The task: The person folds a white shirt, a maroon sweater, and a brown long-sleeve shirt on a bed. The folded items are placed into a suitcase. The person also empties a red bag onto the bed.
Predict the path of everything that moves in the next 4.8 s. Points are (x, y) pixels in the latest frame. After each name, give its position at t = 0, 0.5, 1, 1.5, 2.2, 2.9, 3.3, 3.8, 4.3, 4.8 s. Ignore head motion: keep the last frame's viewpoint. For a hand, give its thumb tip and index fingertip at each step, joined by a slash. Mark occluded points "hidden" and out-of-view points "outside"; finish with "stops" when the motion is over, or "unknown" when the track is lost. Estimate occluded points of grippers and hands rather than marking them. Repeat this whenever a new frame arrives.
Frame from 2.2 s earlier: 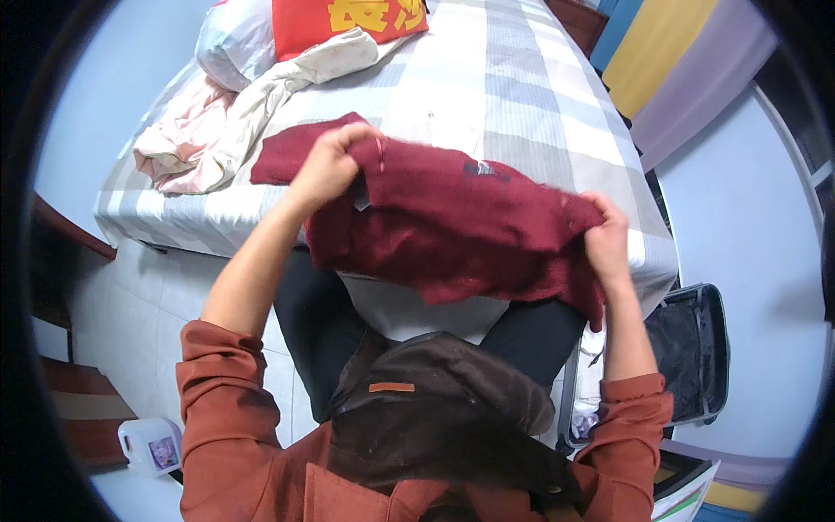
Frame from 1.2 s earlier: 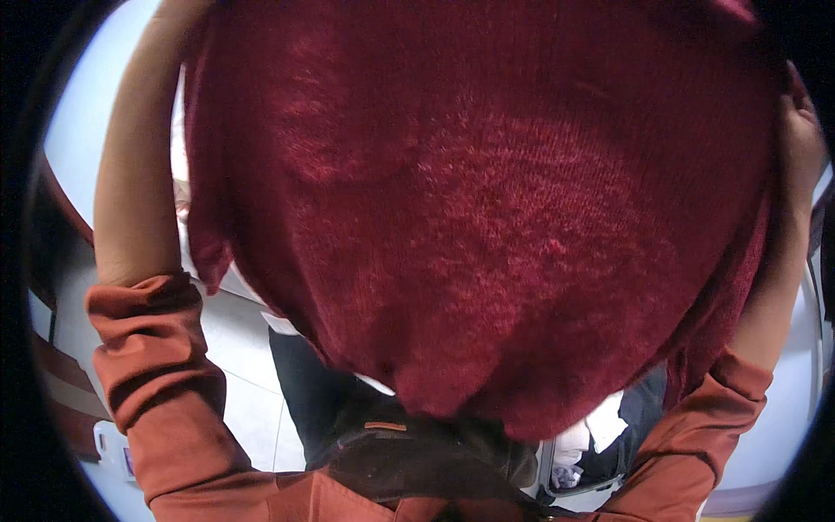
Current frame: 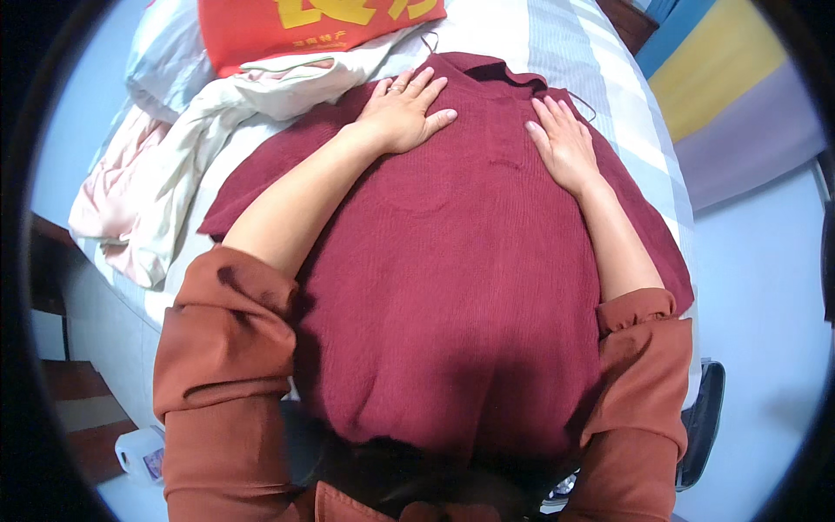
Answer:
maroon sweater: (457, 248) (449, 304) (458, 300) (466, 309) (457, 344) (418, 314) (416, 247) (415, 263) (447, 256) (435, 276)
left hand: (450, 116)/(439, 79) (275, 398)/(277, 387) (384, 397)/(318, 379) (392, 427)/(327, 388) (258, 415)/(239, 399) (233, 308)/(229, 273) (234, 127)/(247, 119) (304, 97)/(343, 96) (377, 238)/(381, 181) (301, 373)/(289, 352)
right hand: (530, 127)/(539, 101) (592, 411)/(605, 388) (569, 409)/(590, 400) (614, 418)/(626, 412) (634, 441)/(650, 434) (599, 436)/(612, 411) (330, 157)/(350, 114) (458, 89)/(424, 94) (427, 161)/(443, 147) (457, 77)/(443, 76)

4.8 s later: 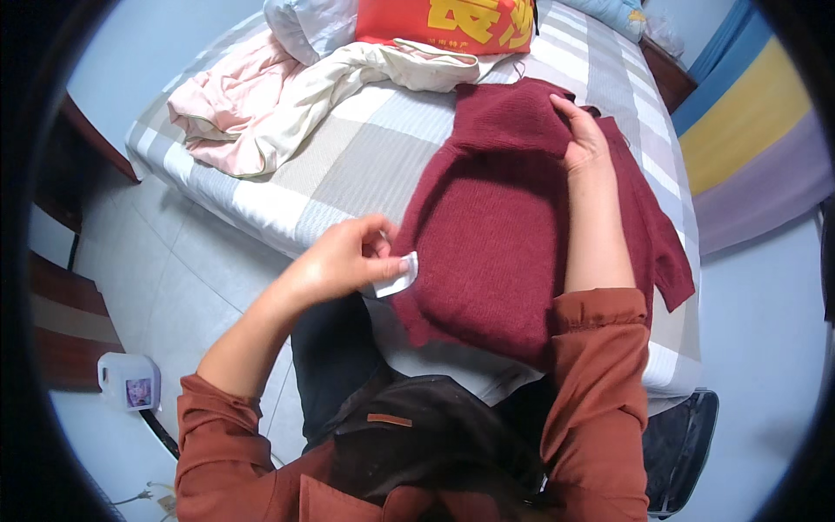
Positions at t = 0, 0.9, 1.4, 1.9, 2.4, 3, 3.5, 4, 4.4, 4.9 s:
maroon sweater: (515, 222) (556, 239) (555, 238) (551, 230) (565, 221) (543, 241) (544, 246) (567, 242) (616, 277) (614, 234)
left hand: (401, 266)/(391, 251) (404, 277)/(404, 263) (421, 287)/(445, 270) (514, 120)/(533, 142) (526, 152)/(518, 125) (423, 311)/(401, 278) (466, 354)/(472, 336) (440, 341)/(428, 333) (565, 254)/(572, 242) (666, 268)/(669, 255)
right hand: (549, 97)/(540, 94) (637, 189)/(628, 182) (621, 226)/(619, 213) (596, 181)/(606, 170) (482, 268)/(487, 236) (581, 292)/(582, 276) (564, 184)/(562, 182) (512, 274)/(515, 245) (642, 314)/(651, 310) (616, 311)/(626, 305)

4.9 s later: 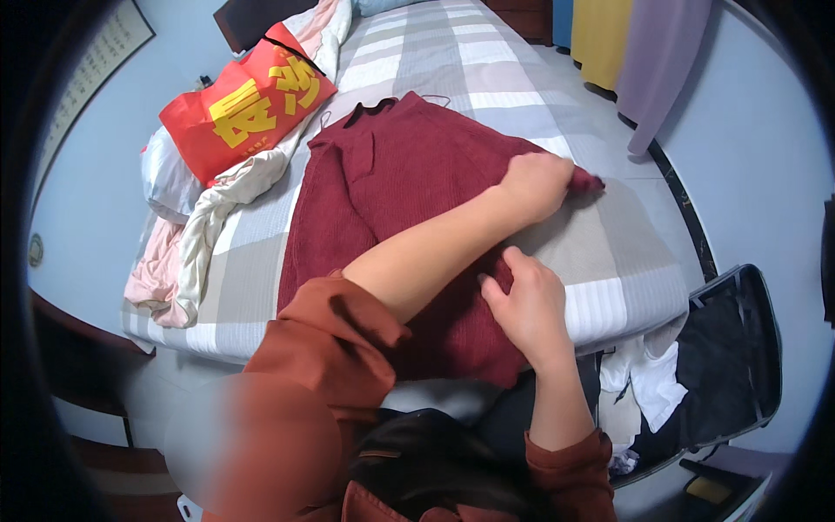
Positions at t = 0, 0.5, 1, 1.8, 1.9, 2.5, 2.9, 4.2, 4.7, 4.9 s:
maroon sweater: (417, 209) (378, 244) (377, 256) (363, 253) (366, 248) (351, 232) (341, 269) (359, 205) (358, 200) (363, 196)
left hand: (559, 187)/(557, 170) (311, 105)/(329, 96) (287, 153)/(298, 147) (297, 179)/(310, 181) (308, 182)/(306, 174) (371, 279)/(376, 268) (313, 230)/(321, 207) (304, 237)/(317, 226) (313, 244)/(307, 201) (331, 224)/(336, 189)
right hand: (489, 279)/(504, 265) (453, 349)/(452, 314) (388, 400)/(378, 372) (413, 227)/(406, 218) (413, 167)/(402, 154) (425, 122)/(426, 129) (472, 219)/(421, 190) (447, 212)/(445, 211) (473, 213)/(435, 170) (433, 192)/(400, 167)

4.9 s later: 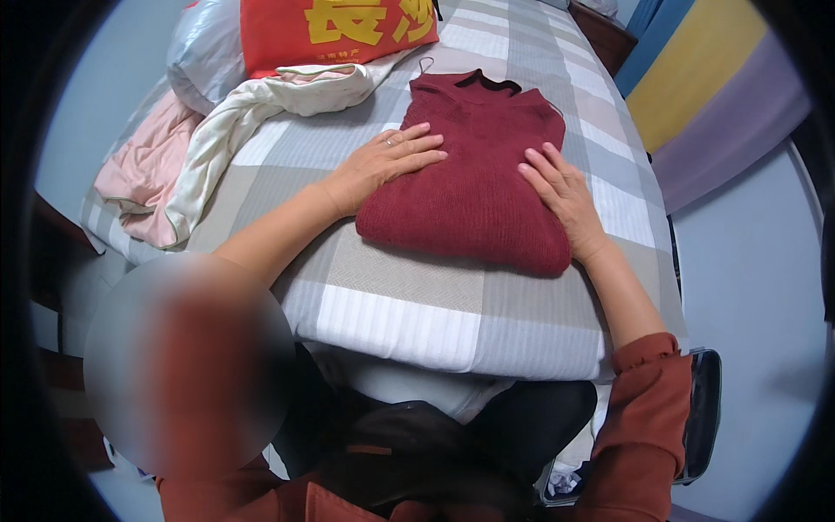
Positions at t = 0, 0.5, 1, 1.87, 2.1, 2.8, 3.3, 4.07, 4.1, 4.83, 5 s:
maroon sweater: (472, 176) (460, 304) (484, 212) (541, 313) (598, 432) (613, 457) (611, 399) (603, 393) (603, 404) (615, 420) (615, 420)
left hand: (417, 189)/(441, 154) (338, 330)/(371, 290) (399, 170)/(370, 169) (456, 218)/(488, 221) (612, 412)/(602, 403) (586, 366)/(629, 318) (587, 374)/(625, 317) (594, 384)/(614, 331) (597, 385)/(611, 335) (598, 377)/(622, 345) (533, 376)/(550, 356)
right hand: (537, 203)/(525, 167) (577, 314)/(570, 288) (574, 219)/(583, 227) (613, 381)/(593, 344) (613, 480)/(613, 460) (612, 485)/(616, 470) (621, 431)/(614, 433) (606, 384)/(622, 382) (608, 389)/(623, 386) (689, 316)/(696, 299) (576, 301)/(578, 278)

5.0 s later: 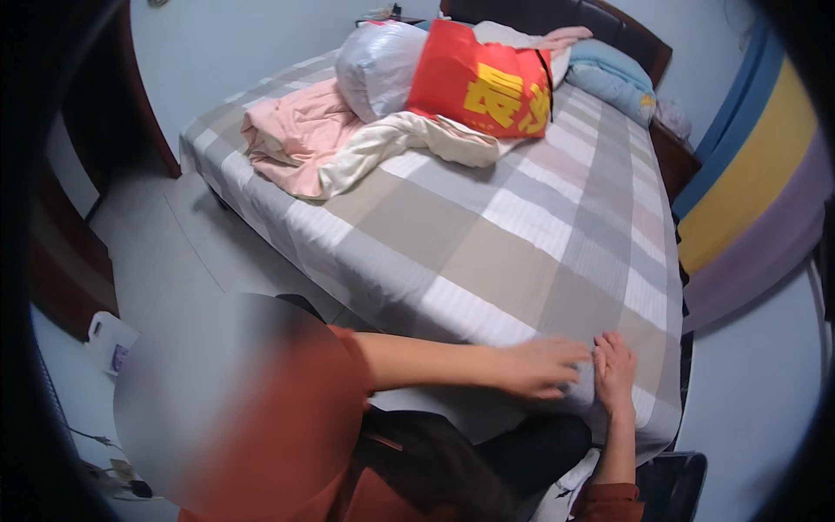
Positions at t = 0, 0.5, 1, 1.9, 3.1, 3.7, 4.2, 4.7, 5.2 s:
red tote bag with yellow characters: (483, 86) (483, 86) (483, 86) (518, 146) (550, 203) (535, 212) (535, 205) (542, 202) (526, 199)
pink and cream quilt: (333, 141) (333, 141) (335, 157) (359, 156) stops
left hand: (555, 395)/(572, 380) (405, 199)/(403, 184) (365, 154)/(354, 135) (373, 186)/(369, 165) (539, 240)/(555, 185) (558, 152)/(567, 143) (544, 165)/(552, 156) (542, 146)/(540, 138) (558, 85)/(574, 71)
right hand: (597, 356)/(603, 339) (477, 188)/(467, 151) (465, 181)/(454, 173) (572, 169)/(564, 155) (539, 328)/(540, 301) (582, 180)/(584, 171) (557, 189)/(567, 181) (577, 182)/(585, 183) (564, 164)/(572, 153)

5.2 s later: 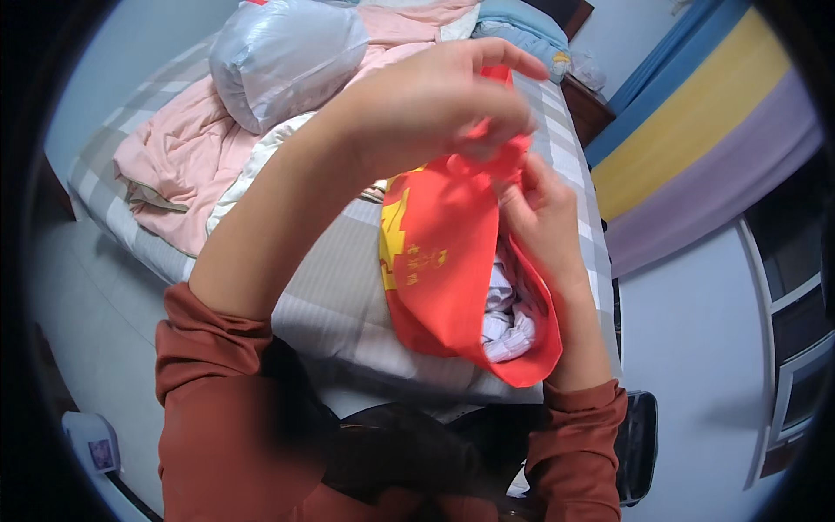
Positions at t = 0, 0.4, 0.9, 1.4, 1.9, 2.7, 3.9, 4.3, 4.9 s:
red tote bag with yellow characters: (463, 254) (485, 246) (497, 238) (492, 234) (517, 228) (460, 203) (428, 103) (407, 90) (304, 62)
pink satin garment: hidden hidden hidden hidden hidden hidden (509, 270) (550, 274) (550, 274)
dark brown garment: hidden hidden hidden hidden hidden hidden (459, 191) (419, 171) (451, 157)
left hand: (518, 115)/(533, 82) (530, 126)/(542, 50) (370, 102)/(356, 90) (314, 181)/(317, 173) (442, 199)/(464, 206) (524, 119)/(493, 122) outside unknown
right hand: (499, 185)/(508, 169) (553, 152)/(552, 164) (703, 225)/(694, 236) (640, 189)/(662, 164) (537, 238)/(539, 220) (494, 231)/(493, 218) (514, 278)/(513, 266) (539, 302)/(543, 254) (427, 202)/(425, 176)

